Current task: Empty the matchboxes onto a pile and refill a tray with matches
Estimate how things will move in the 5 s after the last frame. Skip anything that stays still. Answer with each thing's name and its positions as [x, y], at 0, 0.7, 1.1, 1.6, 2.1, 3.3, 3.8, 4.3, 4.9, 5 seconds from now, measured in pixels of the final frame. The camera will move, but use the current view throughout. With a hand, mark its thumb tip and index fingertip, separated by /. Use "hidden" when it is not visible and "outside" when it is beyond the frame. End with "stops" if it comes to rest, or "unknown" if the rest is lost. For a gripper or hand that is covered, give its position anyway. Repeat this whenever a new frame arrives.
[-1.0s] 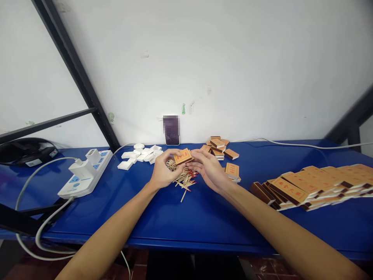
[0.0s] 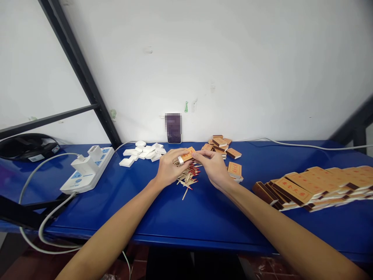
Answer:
orange matchbox sleeve: [188, 154] [192, 151] [194, 149] [195, 145] [194, 150] [189, 154] stops
white matchbox tray: [181, 159] [184, 154] [186, 150] [186, 147] [187, 154] [180, 153] [180, 154] [179, 155] stops
left hand: [190, 160]/[191, 152] [184, 160]/[186, 149] [185, 158]/[184, 147] [185, 159]/[184, 143] [187, 159]/[185, 150] [184, 159]/[182, 149] [184, 159]/[181, 147] [185, 162]/[187, 149] [185, 166]/[185, 150] [185, 166]/[185, 152]
right hand: [191, 153]/[192, 154] [195, 148]/[195, 152] [198, 146]/[198, 150] [200, 145]/[200, 147] [198, 148]/[202, 151] [190, 162]/[187, 151] [190, 160]/[190, 149] [189, 160]/[188, 147] [191, 158]/[188, 150] [191, 158]/[187, 150]

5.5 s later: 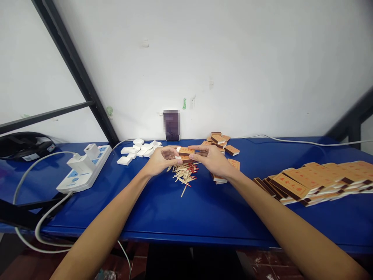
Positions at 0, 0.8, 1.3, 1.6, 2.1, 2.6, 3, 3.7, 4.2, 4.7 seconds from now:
orange matchbox sleeve: [186, 153] [189, 152] [194, 150] [195, 146] [229, 128] [237, 144] hidden hidden [243, 149] [243, 149]
white matchbox tray: [177, 152] [178, 154] [177, 153] [179, 152] [178, 146] [166, 140] [151, 140] [149, 147] hidden hidden
orange matchbox sleeve: [234, 164] [234, 164] [234, 164] [234, 164] [234, 164] [234, 164] [234, 164] [217, 157] [183, 152] [188, 148]
left hand: [182, 162]/[177, 158] [181, 160]/[178, 158] [175, 159]/[173, 156] [176, 157]/[175, 156] [174, 149]/[173, 150] [159, 141]/[161, 142] [154, 144]/[153, 143] [152, 149]/[151, 146] [182, 161]/[184, 148] [186, 160]/[180, 150]
right hand: [189, 156]/[186, 149] [191, 155]/[186, 150] [197, 151]/[193, 146] [197, 147]/[194, 142] [226, 129]/[229, 130] [234, 141]/[242, 142] [228, 150]/[230, 152] [221, 165]/[212, 156] [186, 152]/[190, 145] [192, 147]/[195, 149]

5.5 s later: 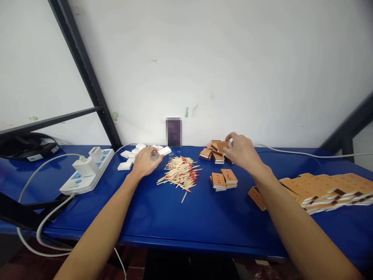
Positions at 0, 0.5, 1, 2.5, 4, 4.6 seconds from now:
orange matchbox sleeve: [223, 145] [233, 152] hidden hidden hidden hidden
white matchbox tray: [164, 151] [141, 150] hidden hidden hidden hidden
orange matchbox sleeve: [228, 175] [228, 175] [228, 175] [191, 156] [189, 156] [221, 139]
left hand: [163, 155]/[159, 153] [145, 150]/[140, 144] [161, 157]/[163, 152] [178, 161]/[182, 156] [185, 163]/[184, 156] [175, 157]/[177, 153]
right hand: [227, 147]/[224, 141] [235, 150]/[238, 142] [223, 146]/[219, 143] [189, 164]/[187, 149] [193, 157]/[192, 157] [222, 144]/[225, 132]

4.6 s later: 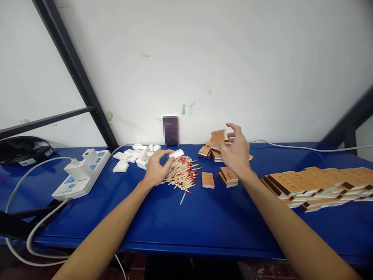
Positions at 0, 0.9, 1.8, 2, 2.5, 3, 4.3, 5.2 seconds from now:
orange matchbox sleeve: [219, 136] [235, 141] hidden hidden hidden hidden hidden hidden
white matchbox tray: [177, 154] hidden [164, 157] [164, 157] [165, 157] hidden hidden hidden
orange matchbox sleeve: [208, 180] [208, 180] [200, 172] [195, 162] [198, 157] [193, 156] [198, 153] hidden
white matchbox tray: hidden hidden hidden hidden [190, 158] [186, 157] [179, 159] [147, 149]
left hand: [172, 156]/[174, 152] [184, 166]/[188, 162] [207, 190]/[208, 179] [188, 169]/[194, 162] [162, 157]/[168, 151] [164, 156]/[164, 156] [177, 162]/[180, 156] [149, 152]/[147, 148]
right hand: [221, 141]/[223, 128] [230, 138]/[237, 139] [198, 152]/[195, 162] [198, 149]/[188, 158] [202, 158]/[205, 150] [197, 156]/[201, 156] [199, 153]/[197, 152] [221, 138]/[224, 144]

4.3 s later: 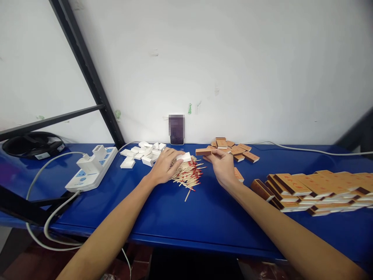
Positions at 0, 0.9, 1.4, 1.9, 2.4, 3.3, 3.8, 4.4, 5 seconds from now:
white matchbox tray: [184, 157] [153, 147] hidden hidden hidden hidden hidden hidden hidden
orange matchbox sleeve: [238, 174] [238, 174] [238, 174] [230, 176] [192, 152] [194, 155] [245, 134] [221, 140] hidden
white matchbox tray: hidden hidden hidden hidden [187, 157] [183, 157] [178, 150] [151, 150] hidden
orange matchbox sleeve: hidden [233, 181] [233, 181] [233, 181] [233, 181] [233, 181] [233, 181] [233, 181] [204, 166]
left hand: [182, 160]/[185, 154] [155, 150]/[153, 145] [162, 147]/[162, 147] [183, 157]/[183, 158] [170, 151]/[169, 162] [184, 159]/[186, 154] [178, 154]/[181, 149] [153, 149]/[153, 146] [169, 151]/[173, 148]
right hand: [204, 152]/[203, 151] [227, 138]/[230, 144] [228, 147]/[230, 152] [220, 165]/[223, 164] [191, 147]/[197, 149] [191, 153]/[190, 155] [231, 133]/[238, 127] [221, 144]/[221, 139] [202, 168]/[205, 164]

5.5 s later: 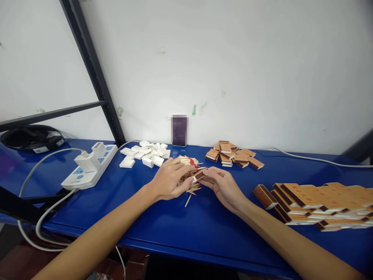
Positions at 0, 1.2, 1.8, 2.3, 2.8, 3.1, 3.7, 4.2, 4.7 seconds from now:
orange matchbox sleeve: [200, 175] [223, 166] stops
white matchbox tray: [193, 180] [159, 158] hidden hidden hidden hidden hidden hidden hidden
orange matchbox sleeve: hidden hidden hidden hidden [209, 177] [207, 175] [205, 176] [200, 179] [216, 171]
left hand: [192, 177]/[197, 171] [159, 160]/[159, 152] [160, 165]/[165, 159] [159, 165]/[167, 160] [165, 164]/[173, 158] [166, 160]/[169, 156] [186, 169]/[190, 166] [188, 180]/[197, 175] [186, 188]/[191, 177]
right hand: [203, 168]/[202, 175] [240, 183]/[239, 178] [253, 195]/[241, 187] [237, 190]/[229, 190] [208, 170]/[202, 169] [209, 167]/[212, 165] [208, 169]/[207, 175] [204, 184]/[204, 183] [218, 172]/[225, 174]

